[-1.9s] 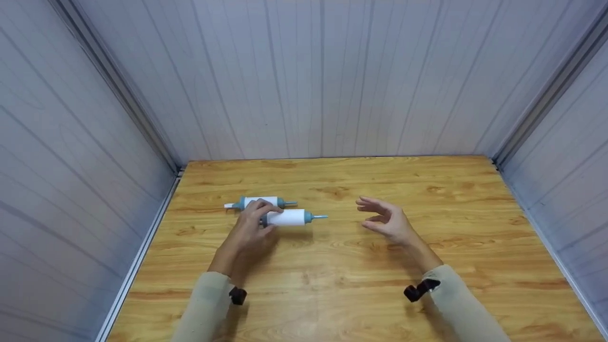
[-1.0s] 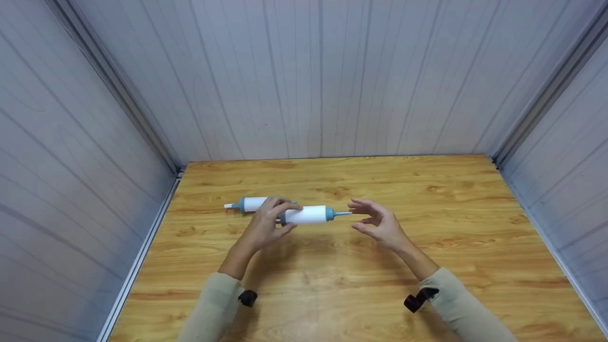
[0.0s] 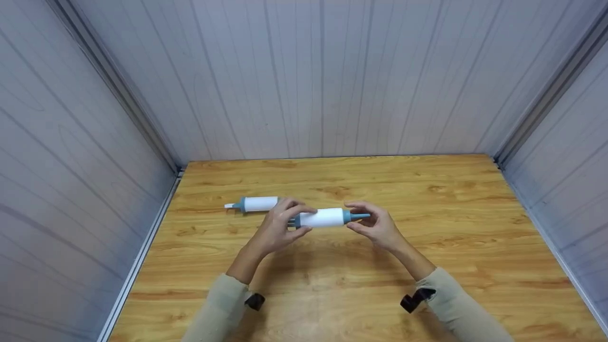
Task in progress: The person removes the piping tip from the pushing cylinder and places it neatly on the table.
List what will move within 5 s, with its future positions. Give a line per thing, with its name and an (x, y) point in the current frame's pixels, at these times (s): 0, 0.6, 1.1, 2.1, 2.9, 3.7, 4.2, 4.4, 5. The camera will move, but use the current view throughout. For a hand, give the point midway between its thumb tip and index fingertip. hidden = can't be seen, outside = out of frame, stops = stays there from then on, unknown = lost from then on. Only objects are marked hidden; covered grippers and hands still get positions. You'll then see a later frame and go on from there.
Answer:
white pushing cylinder with teal plunger: (321, 218) (325, 221) (326, 223) (330, 228) stops
teal piping tip: (351, 217) (355, 220) (358, 222) (362, 225) stops
left hand: (311, 219) (313, 223) (315, 224) (319, 228) stops
right hand: (343, 213) (346, 219) (349, 219) (354, 223) stops

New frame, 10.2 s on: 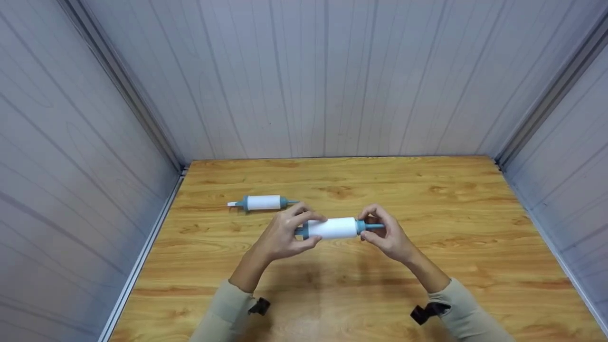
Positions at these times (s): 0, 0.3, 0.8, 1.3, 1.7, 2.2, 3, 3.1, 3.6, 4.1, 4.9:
white pushing cylinder with teal plunger: (333, 228) (332, 229) (332, 228) (332, 228) (331, 228) (331, 228) (331, 228) (331, 228) (331, 227) (328, 225) (317, 225)
left hand: (321, 227) (320, 228) (320, 227) (320, 227) (320, 227) (320, 227) (320, 226) (320, 227) (319, 226) (316, 226) (305, 226)

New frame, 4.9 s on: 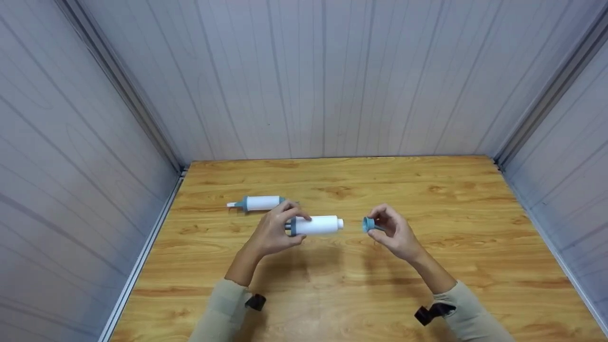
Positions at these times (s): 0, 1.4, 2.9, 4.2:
white pushing cylinder with teal plunger: (316, 225) (301, 227) (299, 231) (298, 225)
left hand: (305, 227) (290, 228) stops

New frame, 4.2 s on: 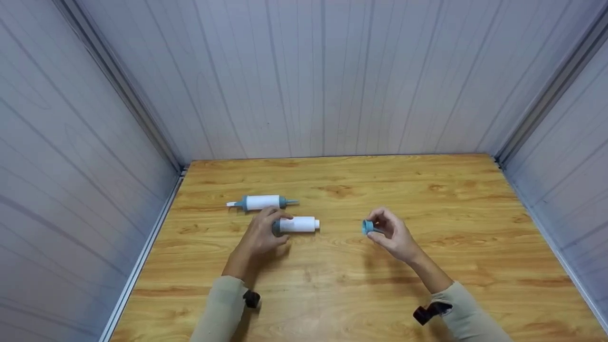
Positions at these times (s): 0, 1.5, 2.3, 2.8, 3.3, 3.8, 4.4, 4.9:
teal piping tip: (370, 227) (365, 227) (352, 223) (348, 217) (346, 217) (345, 217) (340, 214) (340, 214)
left hand: (287, 226) (293, 220) (318, 214) (332, 212) (336, 213) (337, 214) (332, 211) (331, 211)
right hand: (364, 225) (358, 225) (348, 222) (344, 216) (340, 215) (339, 216) (343, 214) (345, 216)

